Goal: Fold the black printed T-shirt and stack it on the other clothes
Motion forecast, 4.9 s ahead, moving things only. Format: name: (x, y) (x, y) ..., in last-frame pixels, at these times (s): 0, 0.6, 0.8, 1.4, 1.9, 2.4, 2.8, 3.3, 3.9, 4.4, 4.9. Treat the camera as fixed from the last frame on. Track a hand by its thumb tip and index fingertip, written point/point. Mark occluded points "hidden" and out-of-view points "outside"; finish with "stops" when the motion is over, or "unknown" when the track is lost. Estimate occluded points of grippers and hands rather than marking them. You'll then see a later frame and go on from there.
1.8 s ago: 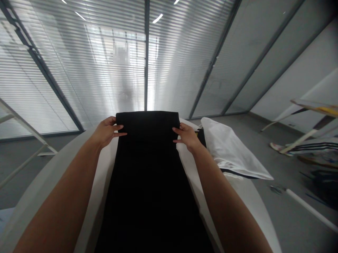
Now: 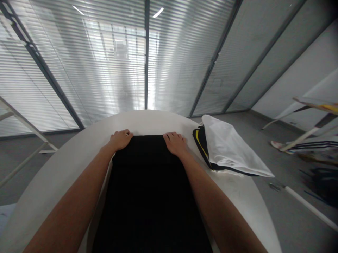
black T-shirt: (149, 190) (149, 189) (148, 187) (147, 152) (147, 168) stops
left hand: (133, 133)/(130, 136) (129, 139)/(130, 142) (129, 139)/(127, 140) (125, 116)/(124, 113) (106, 140)/(110, 135) (147, 139)/(145, 138) (147, 141)/(144, 143) (145, 143)/(142, 145) (125, 159)/(128, 146) (123, 160)/(126, 147) (122, 161)/(125, 148)
right hand: (164, 135)/(165, 136) (169, 138)/(168, 135) (170, 137)/(169, 133) (177, 122)/(177, 118) (189, 147)/(184, 144) (155, 140)/(153, 137) (150, 142)/(151, 143) (155, 144)/(154, 145) (169, 158)/(169, 149) (169, 158)/(169, 149) (177, 157)/(171, 148)

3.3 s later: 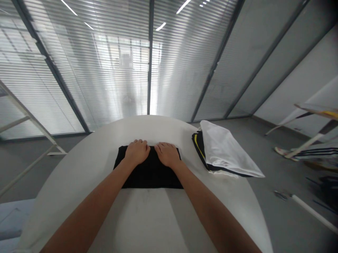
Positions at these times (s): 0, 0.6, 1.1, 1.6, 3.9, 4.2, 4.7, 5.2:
black T-shirt: (149, 168) (149, 168) (149, 168) (149, 168) hidden (233, 155) stops
left hand: (148, 145)/(145, 147) (130, 158)/(132, 147) (128, 160)/(130, 148) (127, 160)/(130, 149) (122, 160)/(123, 153) (122, 162)/(125, 156) (144, 181)/(144, 162) (144, 182)/(144, 163)
right hand: (156, 146)/(156, 148) (168, 159)/(169, 150) (169, 158)/(169, 150) (176, 157)/(170, 150) unknown

